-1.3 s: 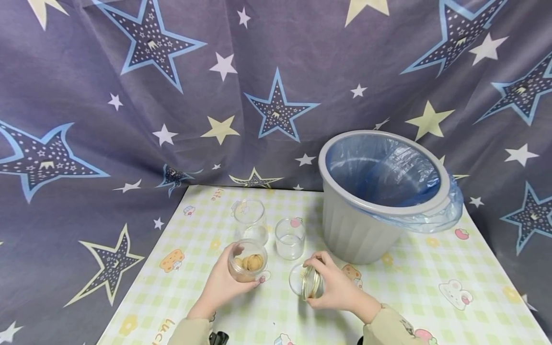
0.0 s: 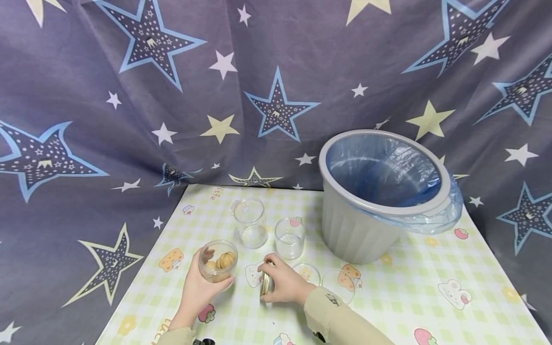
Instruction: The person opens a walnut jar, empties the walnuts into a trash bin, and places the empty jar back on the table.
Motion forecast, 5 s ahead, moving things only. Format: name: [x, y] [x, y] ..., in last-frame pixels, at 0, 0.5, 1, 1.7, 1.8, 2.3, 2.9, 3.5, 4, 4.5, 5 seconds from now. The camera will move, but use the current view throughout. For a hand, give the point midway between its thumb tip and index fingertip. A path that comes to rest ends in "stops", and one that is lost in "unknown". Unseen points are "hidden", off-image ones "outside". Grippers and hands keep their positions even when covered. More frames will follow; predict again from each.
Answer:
clear plastic jar: [217, 264] [220, 264] [220, 265] [220, 266] [221, 266] [224, 265] [225, 267] [226, 266] [226, 266] [226, 261] [235, 239]
bunch of walnuts: [222, 262] [224, 262] [225, 264] [225, 264] [226, 264] [229, 265] [230, 266] [230, 265] [231, 265] [231, 261] [240, 238]
left hand: [216, 260] [218, 261] [218, 262] [218, 262] [219, 262] [222, 263] [223, 264] [223, 262] [224, 263] [224, 258] [233, 237]
right hand: [253, 282] [262, 286] [262, 288] [259, 277] [259, 274] [272, 265] [294, 253] [353, 228] [399, 209] stops

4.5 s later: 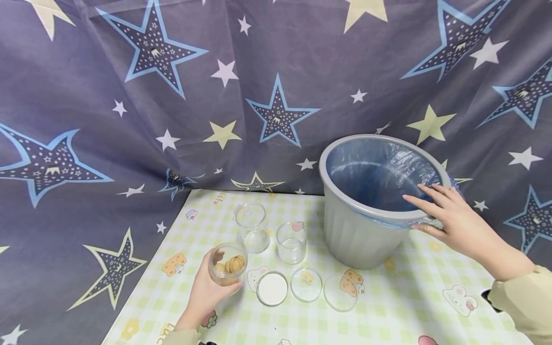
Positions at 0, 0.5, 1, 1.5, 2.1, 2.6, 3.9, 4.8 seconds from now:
clear plastic jar: [228, 265] [237, 243] [256, 222] [274, 215] [310, 193] [330, 179] [335, 170] [339, 170]
bunch of walnuts: [232, 265] [241, 242] [259, 223] [277, 217] [313, 195] [331, 182] [337, 176] [338, 179]
left hand: [225, 263] [234, 241] [251, 221] [267, 215] [302, 193] [321, 179] [327, 165] [332, 155]

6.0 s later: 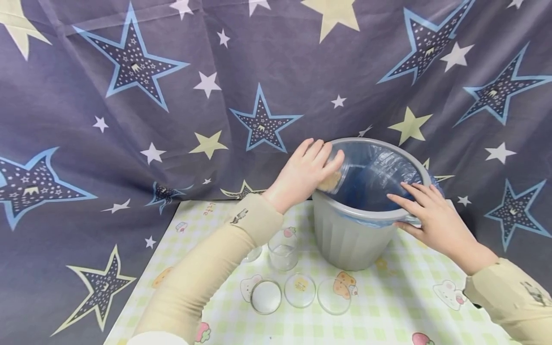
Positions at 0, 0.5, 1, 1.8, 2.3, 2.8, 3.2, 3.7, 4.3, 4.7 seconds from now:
clear plastic jar: [329, 173] [325, 172] [333, 171] [314, 172] [311, 173] [307, 176] [310, 179] [308, 192] [289, 207] [264, 216]
left hand: [322, 156] [318, 156] [327, 158] [306, 165] [303, 173] [298, 176] [300, 180] [299, 193] [281, 208] [258, 216]

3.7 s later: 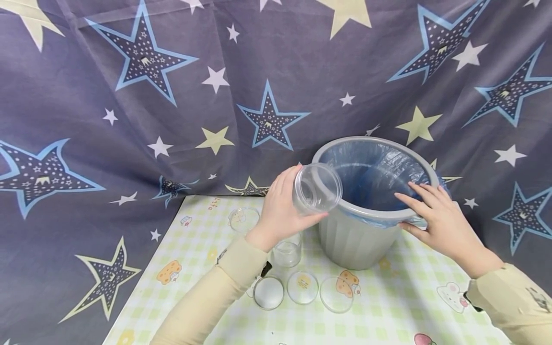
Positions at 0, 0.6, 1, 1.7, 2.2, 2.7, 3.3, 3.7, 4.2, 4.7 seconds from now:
clear plastic jar: [316, 190] [296, 205] [270, 213] [230, 223] [205, 231] [202, 242] [206, 242] [206, 243] stops
left hand: [306, 190] [288, 205] [264, 212] [223, 221] [197, 229] [194, 238] [198, 235] [198, 237] stops

